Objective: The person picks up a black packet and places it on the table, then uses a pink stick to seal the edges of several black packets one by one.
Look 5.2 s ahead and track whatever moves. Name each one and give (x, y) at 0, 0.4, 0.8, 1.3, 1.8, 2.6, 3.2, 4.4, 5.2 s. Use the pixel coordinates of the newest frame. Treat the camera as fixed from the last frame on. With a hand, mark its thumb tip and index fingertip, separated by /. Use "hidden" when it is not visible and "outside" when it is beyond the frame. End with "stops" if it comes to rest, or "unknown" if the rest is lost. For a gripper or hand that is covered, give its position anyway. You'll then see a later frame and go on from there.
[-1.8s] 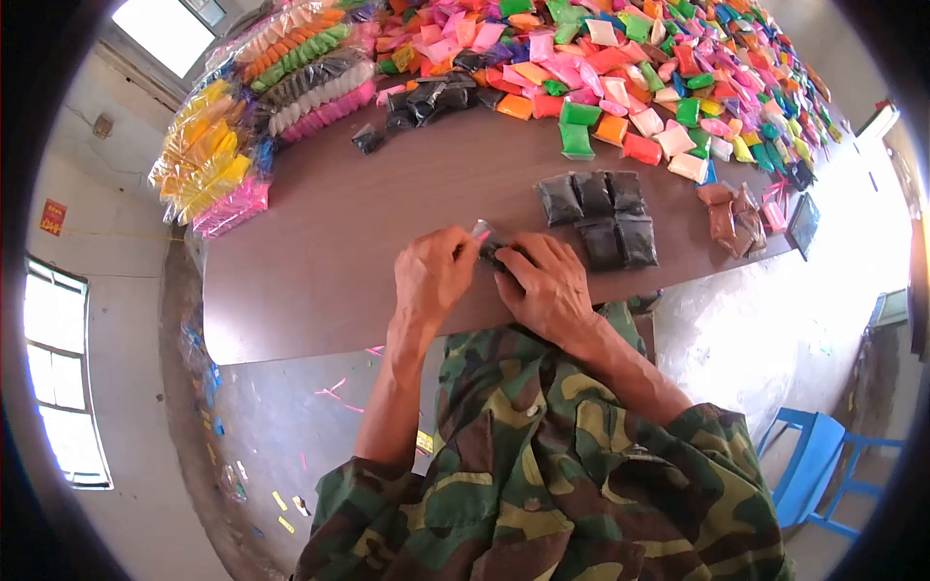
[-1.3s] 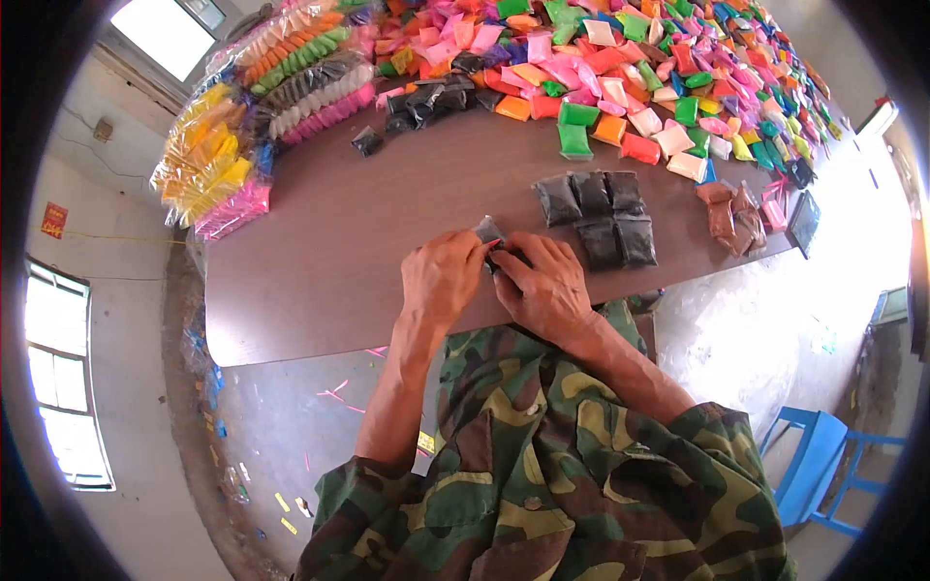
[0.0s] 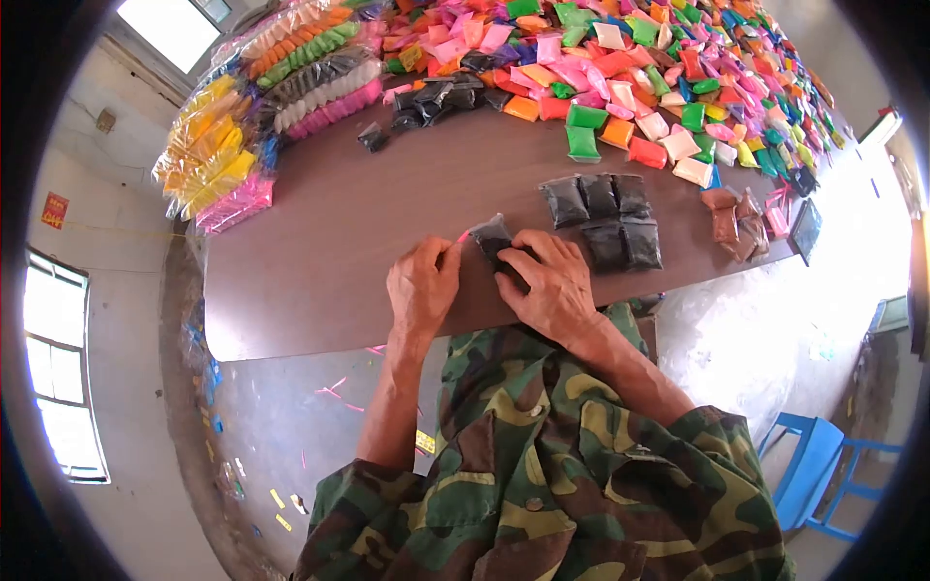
pink plastic stick: (464, 238) (446, 239) (489, 266) (466, 253) (461, 246) (469, 264) (472, 267) (481, 258) (472, 231)
black packet: (494, 240) (493, 236) (497, 263) (489, 259) (492, 260) stops
left hand: (452, 245)/(445, 249) (441, 247)/(436, 253) (481, 274)/(475, 272) (460, 258)/(455, 257) (458, 255)/(454, 254) (458, 270)/(452, 269) (467, 274)/(462, 277) (470, 265)/(464, 263) (467, 233)/(460, 232)
right hand: (505, 280)/(505, 255) (495, 250)/(503, 237) (517, 260)/(520, 253) (506, 276)/(507, 256) stops

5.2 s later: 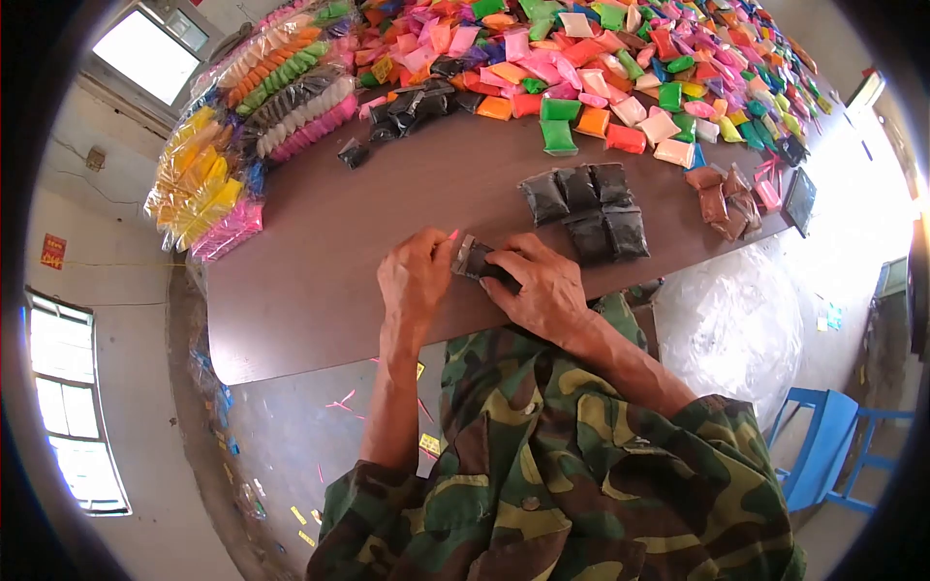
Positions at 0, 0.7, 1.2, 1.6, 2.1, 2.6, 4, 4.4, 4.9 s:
pink plastic stick: (453, 237) (484, 272) (477, 263) (476, 266) (473, 269) (452, 269) (430, 265) (424, 264) (412, 275)
black packet: (478, 260) (480, 261) (480, 256) (472, 251) (475, 247) (478, 250) (477, 249) (472, 248) (504, 260)
left hand: (449, 239)/(442, 239) (477, 283)/(472, 280) (470, 271)/(465, 269) (472, 276)/(466, 273) (464, 280)/(458, 280) (449, 277)/(442, 278) (427, 271)/(421, 274) (421, 270)/(414, 273) (448, 271)/(433, 262)
right hand: (489, 281)/(493, 259) (495, 289)/(498, 250) (495, 292)/(499, 246) (493, 279)/(491, 254) (493, 280)/(488, 260) (490, 279)/(489, 260) (482, 281)/(485, 256) (478, 274)/(474, 237) (524, 257)/(503, 247)

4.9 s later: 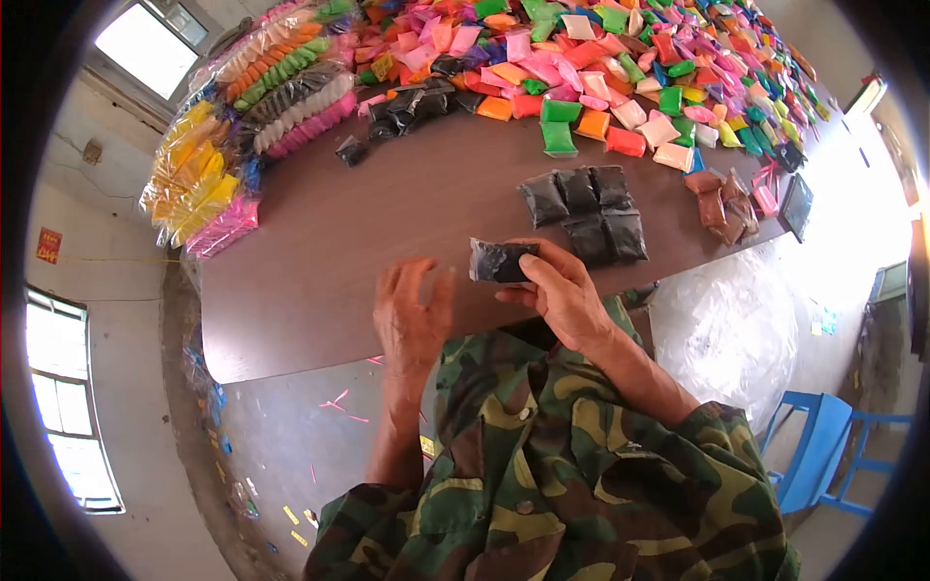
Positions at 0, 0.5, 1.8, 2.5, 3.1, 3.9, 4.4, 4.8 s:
black packet: (503, 261) (518, 266) (594, 234) (589, 225) (586, 226) (590, 239) stops
small black packet: (352, 151) (352, 151) (352, 151) (352, 151) (352, 151) (354, 163) (356, 171) (347, 192)
black packet: hidden hidden hidden hidden hidden hidden (435, 131) (450, 159)
left hand: (447, 271)/(431, 262) (504, 255)/(498, 247) (591, 223)/(584, 216) (605, 253)/(603, 239) (603, 257)/(595, 232) (374, 151)/(349, 128) (402, 183)/(386, 171) (402, 176)/(378, 153)
right hand: (524, 258)/(502, 248) (542, 284)/(543, 270) (615, 251)/(625, 231) (628, 245)/(629, 230) (638, 238)/(637, 225) (651, 230)/(644, 222) stops

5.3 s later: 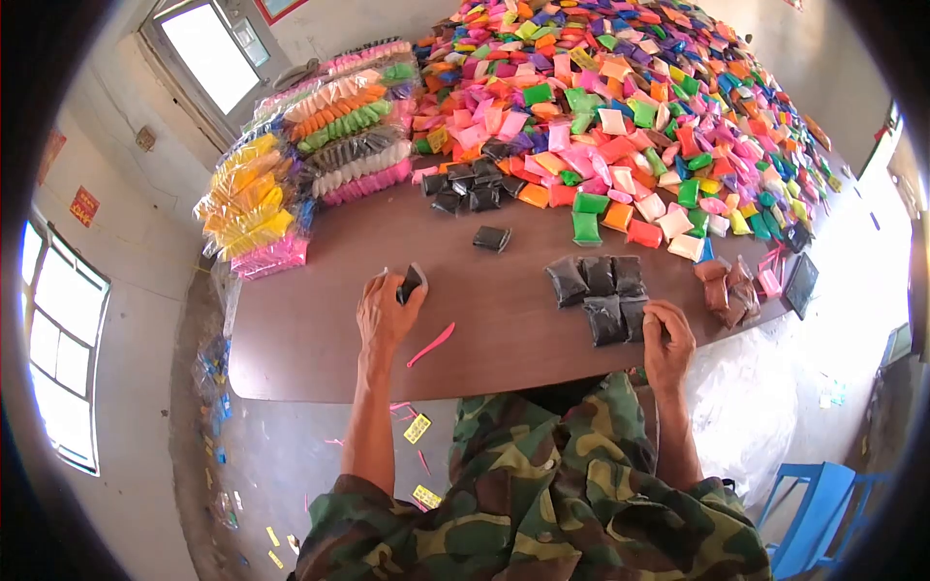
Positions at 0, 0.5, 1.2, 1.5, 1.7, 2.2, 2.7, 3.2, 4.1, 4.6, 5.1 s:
black packet: (411, 283) (430, 306) (489, 343) (487, 344) (485, 346) (492, 350) (490, 350) (490, 347) (491, 346) stops
small black packet: (384, 276) (391, 289) stops
left hand: (422, 289)/(402, 285) (449, 310)/(418, 305) (487, 357)/(483, 338) (484, 365)/(482, 343) (478, 363)/(476, 345) (478, 340)/(472, 331) (475, 335)/(473, 330) (480, 331)/(475, 327) (489, 334)/(486, 331) (493, 326)/(486, 324) (498, 320)/(488, 323)
right hand: (652, 318)/(650, 308) (666, 319)/(665, 307) (500, 369)/(498, 339) (494, 365)/(492, 334) (493, 365)/(489, 335) (507, 374)/(492, 342) (512, 379)/(497, 357) (493, 383)/(497, 361) (500, 385)/(498, 366) (501, 376)/(499, 362) (501, 374)/(492, 350)

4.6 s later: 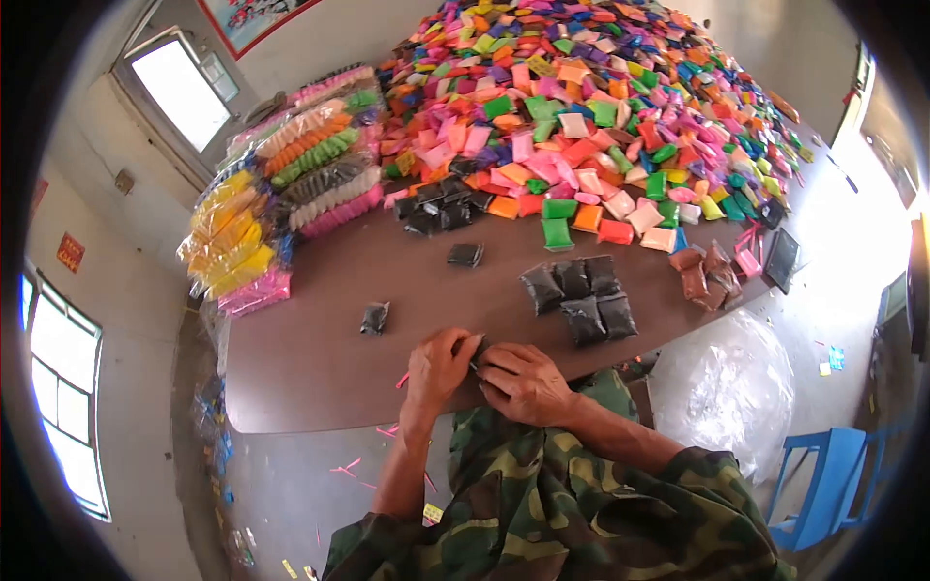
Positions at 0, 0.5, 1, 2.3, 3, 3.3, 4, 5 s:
pink plastic stick: (403, 381) (403, 381) hidden (434, 357) (473, 354) (463, 343) (474, 341) (462, 354)
left hand: (475, 339)/(468, 338) (479, 334)/(470, 337) (440, 339)/(436, 337) (425, 365)/(424, 359) (463, 367)/(459, 362) (452, 348)/(448, 348) (464, 347)/(462, 348) (443, 364)/(439, 368)

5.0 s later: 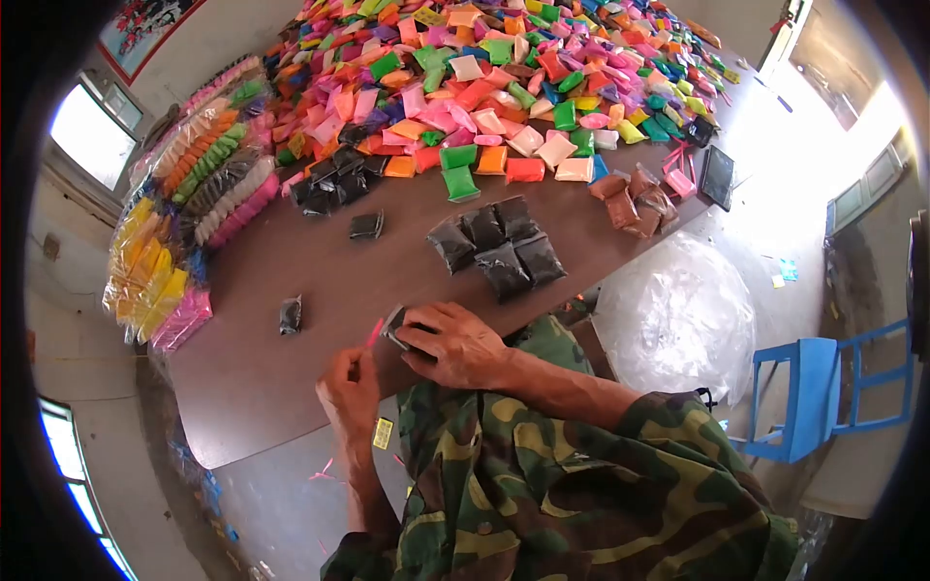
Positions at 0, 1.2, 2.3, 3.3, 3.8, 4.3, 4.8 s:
pink plastic stick: (372, 337) (394, 332) (392, 314) (385, 332) (370, 330) (370, 342) (375, 345)
left hand: (365, 350)/(362, 354) (380, 346)/(377, 346) (380, 323)/(377, 322) (374, 346)/(370, 346) (364, 347)/(361, 349) (368, 358)/(366, 363) (373, 365)/(371, 369)

